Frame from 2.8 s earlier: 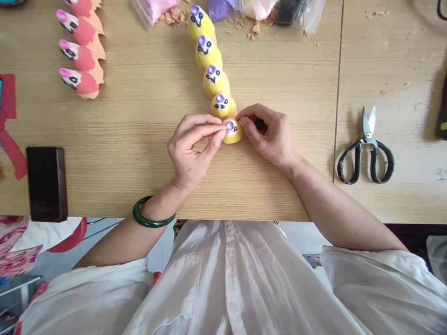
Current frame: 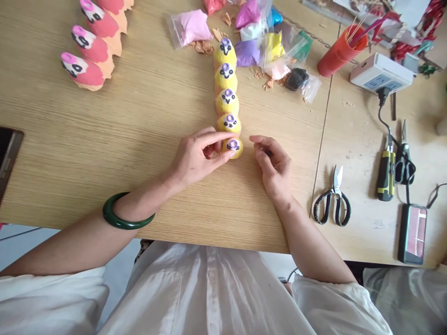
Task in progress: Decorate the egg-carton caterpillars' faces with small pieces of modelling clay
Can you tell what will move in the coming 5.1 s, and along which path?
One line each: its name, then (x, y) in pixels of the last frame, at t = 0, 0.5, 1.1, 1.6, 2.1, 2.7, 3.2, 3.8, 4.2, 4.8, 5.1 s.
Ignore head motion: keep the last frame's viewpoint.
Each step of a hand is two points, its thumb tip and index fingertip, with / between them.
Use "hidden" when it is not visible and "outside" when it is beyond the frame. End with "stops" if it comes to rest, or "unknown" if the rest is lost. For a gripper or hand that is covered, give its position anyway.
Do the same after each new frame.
small lump of black clay: (267, 152) (257, 151) hidden hidden (253, 167) hidden hidden hidden hidden (263, 159) (259, 162)
left hand: (235, 151)/(239, 138) (232, 153)/(242, 149) (251, 162)/(252, 165) (251, 167)/(261, 157) (250, 165)/(262, 155) (250, 164)/(260, 158) (250, 164)/(259, 159) (250, 164)/(257, 164) (253, 164)/(258, 162) (251, 160)/(250, 164) (248, 156)/(255, 164)
right hand: (257, 151)/(249, 142) (260, 150)/(254, 143) (259, 159)/(244, 164) (255, 158)/(250, 175) (257, 156)/(250, 174) (252, 160)/(245, 170) (253, 160)/(247, 169) (253, 163)/(247, 172) (252, 163)/(246, 170) (258, 162)/(257, 160) (257, 161)/(254, 160)

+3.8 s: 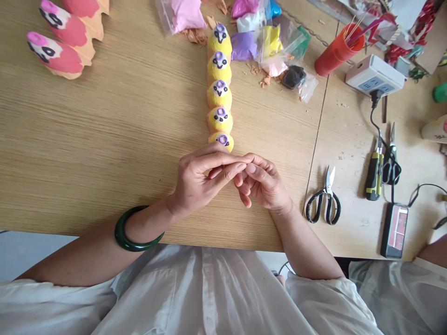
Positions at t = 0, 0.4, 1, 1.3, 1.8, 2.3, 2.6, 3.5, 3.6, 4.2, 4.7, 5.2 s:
small lump of black clay: hidden hidden (258, 159) (255, 162) (248, 166) (261, 162) (270, 159) (270, 162) (268, 161) (267, 162) (260, 163) (262, 164)
left hand: (245, 164)/(252, 164) (248, 165)/(253, 163) (246, 161)/(245, 164) (243, 157)/(250, 164) (241, 153)/(246, 163) (247, 149)/(248, 165) (247, 162)/(254, 158) (240, 153)/(245, 140) (245, 155)/(249, 143) (246, 159)/(252, 151) (243, 158)/(243, 157) (236, 154)/(251, 148)
right hand: (249, 163)/(242, 172) (247, 163)/(240, 170) (253, 162)/(252, 160) (252, 161)/(249, 160) (246, 167)/(241, 165) (251, 156)/(247, 154) (254, 161)/(249, 153) (253, 158)/(249, 161) (248, 161)/(247, 157) (251, 156)/(247, 160) (245, 161)/(242, 158) (248, 157)/(246, 163)

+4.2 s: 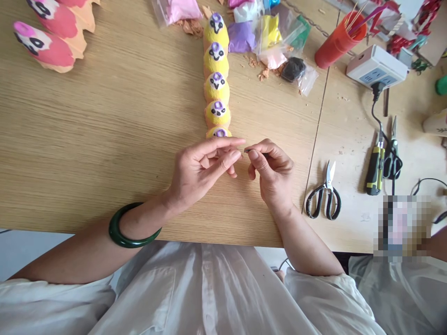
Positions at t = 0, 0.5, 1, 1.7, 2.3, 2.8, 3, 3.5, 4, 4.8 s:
left hand: (244, 153)/(250, 145) (241, 153)/(242, 152) (234, 148)/(249, 142) (242, 153)/(243, 150) (243, 154)/(247, 151) (243, 154)/(245, 151) (242, 154)/(247, 151) (242, 153)/(244, 152) (241, 155)/(249, 152) (239, 150)/(247, 151)
right hand: (249, 150)/(245, 155) (243, 155)/(240, 153) (246, 151)/(245, 159) (242, 156)/(243, 157) (243, 152)/(246, 156) (241, 153)/(241, 158) (242, 154)/(242, 160) (248, 149)/(243, 159) (242, 155)/(240, 161) (240, 154)/(241, 161)

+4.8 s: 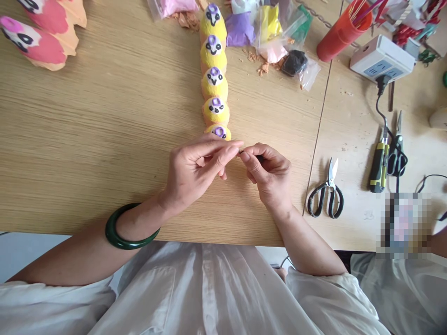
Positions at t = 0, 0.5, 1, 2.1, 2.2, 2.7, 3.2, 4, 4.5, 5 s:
small lump of black clay: (260, 159) (259, 159) (257, 161) (257, 160) (261, 159) (261, 155) (261, 156) (260, 156) (260, 156) (250, 163)
thin strip of black clay: (239, 154) (240, 152) hidden hidden hidden (218, 143) (218, 140) stops
left hand: (238, 147)/(246, 148) (241, 150)/(243, 151) (243, 149)/(237, 156) (241, 149)/(236, 157) (238, 142)/(235, 151) (215, 145)/(220, 149) (216, 140)/(210, 136) (221, 141)/(217, 135) (209, 137)/(217, 110) (218, 144)/(220, 121)
right hand: (239, 152)/(240, 159) (240, 152)/(241, 159) (233, 156)/(238, 164) (237, 154)/(236, 161) (241, 148)/(236, 156) (244, 143)/(238, 152) (244, 142)/(237, 152) (243, 142)/(237, 151) (244, 144)/(235, 149) (237, 155)/(220, 146)

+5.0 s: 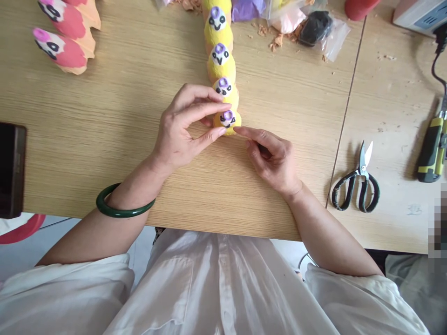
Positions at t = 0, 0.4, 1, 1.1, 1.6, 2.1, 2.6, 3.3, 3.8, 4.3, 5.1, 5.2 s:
yellow egg-carton caterpillar: (221, 61) (220, 60) (220, 58) (221, 58) (220, 62) (220, 62) (220, 62) (220, 62) (220, 71) (221, 85) (113, 43) (117, 38)
small lump of black clay: (263, 151) (259, 150) (260, 150) (262, 149) (267, 147) (267, 146) hidden hidden hidden (290, 118) (285, 116) (286, 115)
left hand: (228, 132)/(229, 107) (225, 126)/(231, 107) (226, 124)/(229, 105) (227, 125)/(228, 104) (223, 116)/(228, 101) (232, 126)/(236, 108) (195, 91)/(206, 113) (229, 121)/(224, 91) (225, 133)/(232, 97) (227, 139)/(229, 108) (127, 114)/(125, 80) (124, 106)/(119, 67)
right hand: (249, 143)/(231, 135) (245, 145)/(229, 135) (242, 145)/(230, 131) (245, 144)/(234, 129) (250, 139)/(239, 128) (253, 138)/(241, 128) (279, 120)/(280, 104) (316, 121)/(333, 95) (302, 113)/(310, 91) (285, 124)/(293, 105) (285, 114)/(283, 111) (286, 114)/(282, 111)

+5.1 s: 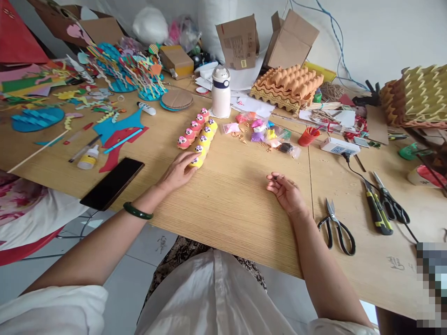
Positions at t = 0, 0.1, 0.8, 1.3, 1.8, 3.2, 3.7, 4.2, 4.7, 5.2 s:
small lump of black clay: (275, 178) (275, 177) hidden hidden (275, 161) hidden hidden hidden hidden hidden
plastic bag of black clay: (288, 149) (288, 149) (288, 149) (288, 149) (288, 149) (298, 143) (252, 174) (248, 171) (250, 172) (255, 168)
left hand: (196, 166)/(201, 154) (195, 163)/(200, 149) (264, 187)/(268, 177) (266, 175)/(268, 180) (258, 165)/(259, 173) (257, 166)/(259, 172) (257, 164)/(257, 160) (252, 161)/(252, 159) (252, 160)/(251, 158) (259, 173)/(254, 179)
right hand: (275, 177)/(274, 175) (275, 177)/(273, 175) (267, 178)/(267, 187) (273, 178)/(272, 179) (280, 155)/(276, 153) (305, 144)/(301, 149) (256, 169)/(257, 181) (258, 171)/(259, 183) (257, 172)/(259, 181) (258, 175)/(258, 179)

